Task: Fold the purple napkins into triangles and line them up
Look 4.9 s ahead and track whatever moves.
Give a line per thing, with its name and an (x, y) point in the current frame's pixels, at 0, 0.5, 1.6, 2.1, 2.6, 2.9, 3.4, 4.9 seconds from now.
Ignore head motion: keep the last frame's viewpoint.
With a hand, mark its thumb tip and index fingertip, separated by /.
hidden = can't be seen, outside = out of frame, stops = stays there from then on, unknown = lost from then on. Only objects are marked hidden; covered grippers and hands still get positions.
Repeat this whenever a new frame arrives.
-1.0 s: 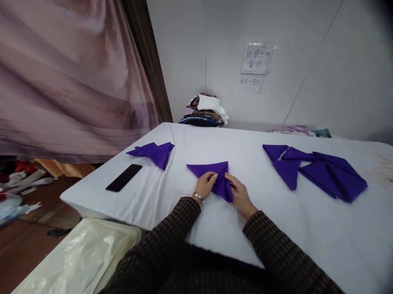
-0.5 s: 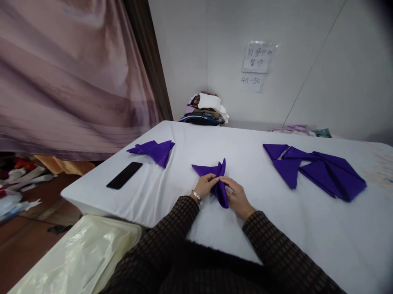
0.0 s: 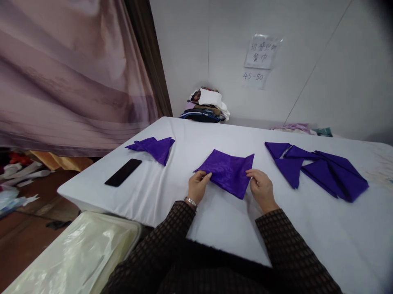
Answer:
purple napkin: (228, 171) (230, 175) (232, 178) (233, 176) (234, 175) (230, 206) (245, 119) (231, 167)
left hand: (211, 175)/(208, 178) (224, 185)/(217, 187) (221, 184)/(216, 187) unknown
right hand: (254, 180)/(246, 178) (226, 187)/(225, 178) (227, 192)/(226, 190) unknown

